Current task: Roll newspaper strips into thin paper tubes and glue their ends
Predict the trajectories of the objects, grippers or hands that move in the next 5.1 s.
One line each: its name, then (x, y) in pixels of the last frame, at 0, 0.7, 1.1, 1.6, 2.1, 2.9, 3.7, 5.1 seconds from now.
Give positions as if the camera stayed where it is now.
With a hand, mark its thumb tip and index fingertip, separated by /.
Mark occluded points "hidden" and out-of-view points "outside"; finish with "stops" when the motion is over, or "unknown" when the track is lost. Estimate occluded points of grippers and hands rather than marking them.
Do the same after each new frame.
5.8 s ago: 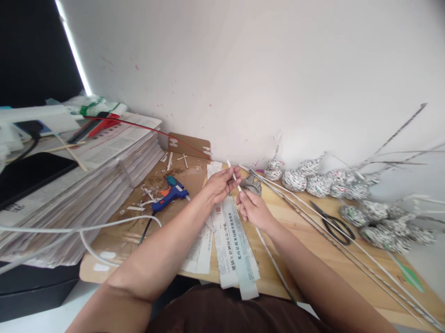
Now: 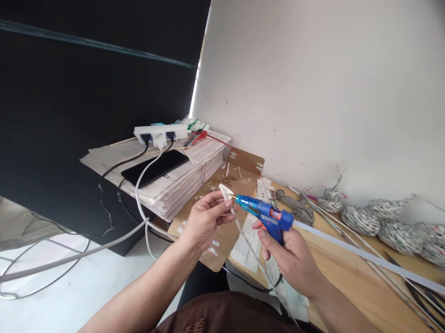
thin rolled paper tube: (257, 259) (254, 262) (251, 261) (249, 264) (239, 265) (248, 263) (287, 269) (338, 317)
blue hot glue gun: (269, 216) (268, 218) (269, 215) (273, 197) (240, 191) (233, 192) stops
left hand: (233, 202)/(230, 196) (229, 203)/(227, 196) (227, 203)/(223, 195) (220, 204)/(215, 195) (206, 206)/(200, 198) (221, 206)/(215, 201) (246, 214)/(242, 210) (280, 230)/(275, 228)
right hand: (261, 231)/(256, 229) (257, 231)/(253, 227) (258, 229)/(254, 223) (265, 205)/(258, 211) (241, 191)/(235, 200) (237, 196)/(237, 210) (257, 233)/(255, 240) (298, 260)/(291, 277)

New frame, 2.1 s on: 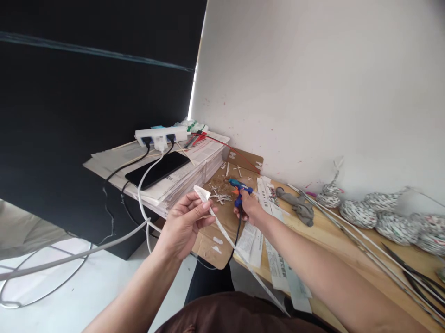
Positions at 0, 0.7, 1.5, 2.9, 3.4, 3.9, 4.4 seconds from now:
thin rolled paper tube: (243, 259) (252, 257) (290, 261) (339, 304) (337, 303) (342, 309) (348, 313)
left hand: (210, 205)/(203, 197) (223, 205)/(218, 200) (248, 211)/(244, 207) (281, 225)/(276, 224) (286, 228)/(279, 227) (290, 229)/(280, 230) (294, 235)/(283, 231)
right hand: (242, 190)/(237, 199) (239, 195)/(239, 208) (259, 228)/(257, 236) (299, 253)/(294, 269) (304, 256)/(295, 272) (307, 266)/(300, 280) (315, 270)/(313, 296)

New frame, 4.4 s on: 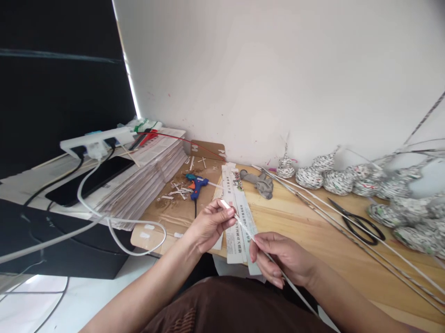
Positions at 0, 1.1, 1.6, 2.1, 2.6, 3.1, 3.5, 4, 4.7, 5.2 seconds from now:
thin rolled paper tube: (275, 265) (354, 248) (340, 229) (339, 221) hidden hidden hidden hidden hidden hidden
blue hot glue gun: (197, 183) (197, 183) (197, 183) (197, 183) (197, 183) (197, 183) (197, 184) (195, 185) (186, 179) (197, 181)
left hand: (235, 211)/(228, 210) (224, 199)/(223, 198) (210, 209)/(209, 221) (221, 218)/(219, 221) (214, 217)/(215, 226) (201, 208)/(200, 201) (193, 196)/(193, 187) (188, 196)/(187, 187) (173, 192)/(171, 185) (183, 189)/(184, 184)
right hand: (255, 237)/(253, 260) (330, 226)/(318, 215) (318, 211)/(313, 207) (315, 206)/(314, 204) (262, 187)/(262, 183) (259, 190)/(261, 184) stops

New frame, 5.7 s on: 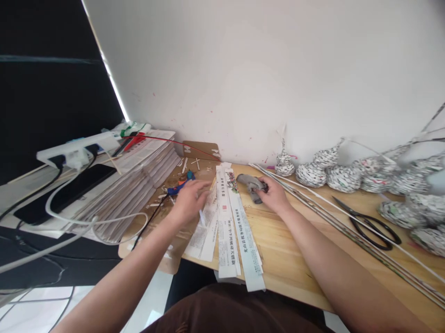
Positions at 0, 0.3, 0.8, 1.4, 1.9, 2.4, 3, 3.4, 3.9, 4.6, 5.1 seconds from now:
crumpled grey cloth: (252, 186) (255, 184) (248, 191) (247, 190) (246, 190) (244, 182) (248, 180) (247, 177) stops
newspaper strip with pale green headline: (245, 239) (245, 239) (245, 239) (245, 239) (245, 239) (245, 239) (244, 235) (244, 235) (244, 237) (249, 229) (248, 210)
left hand: (207, 190)/(211, 183) (252, 186)/(255, 184) (247, 189)/(244, 190) (246, 188)/(243, 184) (240, 185)/(238, 185) (224, 169)/(226, 175) (232, 190)/(232, 175) (231, 190)/(233, 176) (232, 190)/(233, 177) (225, 178)/(228, 174) (225, 179)/(227, 172)
right hand: (256, 189)/(255, 182) (251, 188)/(254, 177) (247, 192)/(243, 187) (246, 191)/(246, 186) (244, 191)/(245, 185) (250, 186)/(262, 167) (253, 190)/(253, 183) (260, 185)/(251, 181) (258, 174)/(257, 171) (236, 195)/(241, 196) (244, 182)/(244, 178)

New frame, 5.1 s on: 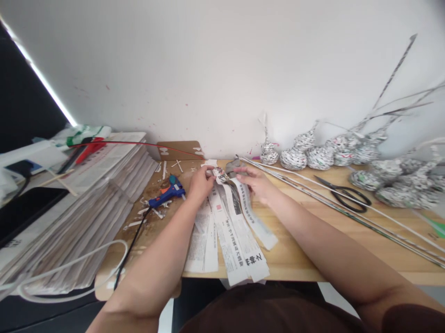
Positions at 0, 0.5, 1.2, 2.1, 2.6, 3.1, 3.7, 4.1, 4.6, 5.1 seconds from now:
crumpled grey cloth: (235, 167) (235, 167) (235, 167) (235, 167) (235, 167) (235, 167) (235, 167) (235, 167) (239, 169) (247, 173)
newspaper strip with pale green headline: (248, 205) (244, 195) (246, 185) (247, 242) (255, 230) (253, 229) (251, 229) (242, 227) (242, 228) (244, 231)
left hand: (214, 177)/(215, 169) (225, 183)/(230, 174) (243, 189)/(243, 190) outside (237, 275)/(242, 264) (225, 216)/(233, 236) (213, 157)/(215, 161) (227, 172)/(225, 174) (234, 173)/(238, 176) (237, 175)/(241, 177)
right hand: (236, 177)/(234, 172) (253, 171)/(239, 163) (263, 155)/(262, 159) (267, 157)/(260, 162) (254, 165)/(249, 168) unknown

